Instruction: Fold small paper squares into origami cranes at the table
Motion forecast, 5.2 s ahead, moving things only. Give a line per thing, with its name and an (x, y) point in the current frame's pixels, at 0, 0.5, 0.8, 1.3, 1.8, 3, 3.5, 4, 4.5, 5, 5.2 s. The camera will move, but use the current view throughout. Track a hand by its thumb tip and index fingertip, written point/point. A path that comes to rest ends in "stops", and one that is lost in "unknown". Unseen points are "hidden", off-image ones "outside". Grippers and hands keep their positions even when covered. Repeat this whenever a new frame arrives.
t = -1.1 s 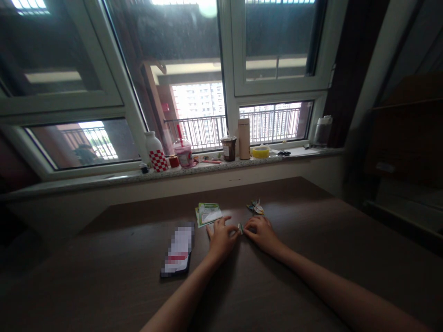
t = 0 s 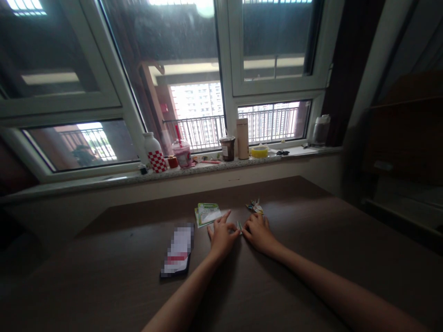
left hand: (238, 230)/(238, 236) (238, 232)/(236, 230) (239, 232)/(237, 231) (238, 230)/(238, 225) (238, 230)/(239, 225) (241, 234)/(241, 235) (237, 233)/(240, 236) (236, 231)/(238, 231) (237, 228)/(239, 228) stops

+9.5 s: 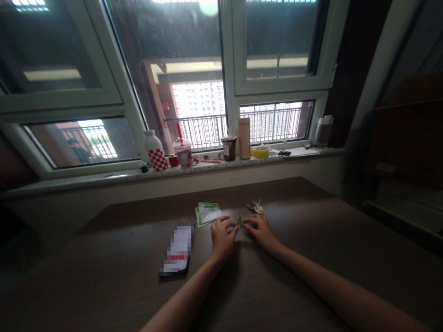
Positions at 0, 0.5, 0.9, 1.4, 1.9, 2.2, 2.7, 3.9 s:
green and white folded origami paper: (240, 222) (241, 223) (240, 223) (240, 224) (241, 224) (240, 225) (241, 225) (237, 231)
right hand: (244, 225)/(242, 223) (243, 225)/(243, 225) (242, 226)/(243, 228) (243, 225)/(243, 226) (243, 225)/(242, 221) (245, 227)/(242, 223) (243, 228)/(242, 226) (241, 233)/(240, 230)

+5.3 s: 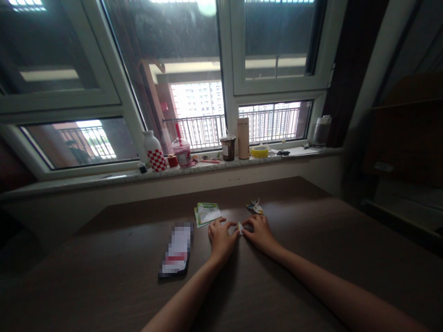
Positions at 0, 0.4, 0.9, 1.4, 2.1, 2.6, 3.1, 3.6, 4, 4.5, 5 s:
left hand: (237, 230)/(237, 226) (237, 231)/(238, 227) (236, 231)/(238, 228) (237, 231)/(239, 231) (237, 234)/(241, 234) (239, 233)/(238, 233) stops

